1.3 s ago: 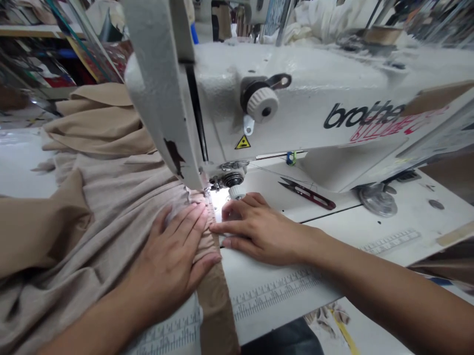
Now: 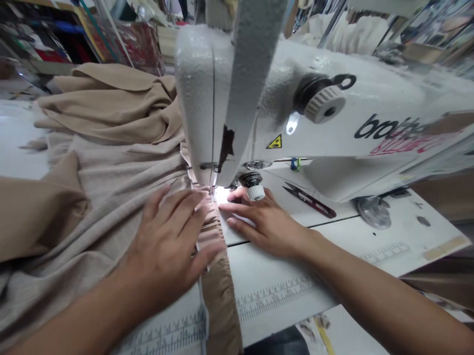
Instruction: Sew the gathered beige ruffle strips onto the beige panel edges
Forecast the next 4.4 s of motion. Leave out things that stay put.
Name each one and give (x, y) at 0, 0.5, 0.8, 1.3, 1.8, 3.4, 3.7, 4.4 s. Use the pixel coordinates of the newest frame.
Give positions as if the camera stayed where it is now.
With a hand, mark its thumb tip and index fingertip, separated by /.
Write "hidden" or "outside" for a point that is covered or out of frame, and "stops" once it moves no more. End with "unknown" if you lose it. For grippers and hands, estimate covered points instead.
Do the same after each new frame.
light beige fabric panel: (111, 202) (117, 211) (115, 215) (117, 208) (120, 197) outside outside (6, 345)
gathered beige ruffle strip: (217, 268) (213, 274) (219, 274) (216, 270) (218, 265) outside hidden outside
left hand: (222, 241)/(215, 211) (208, 247)/(217, 256) (216, 248)/(226, 254) (224, 247)/(217, 213) (223, 229)/(210, 197) unknown
right hand: (228, 219)/(218, 208) (239, 212)/(229, 210) (237, 217)/(223, 209) (226, 241)/(212, 225) (223, 224)/(213, 205) (91, 298)/(51, 272) outside outside

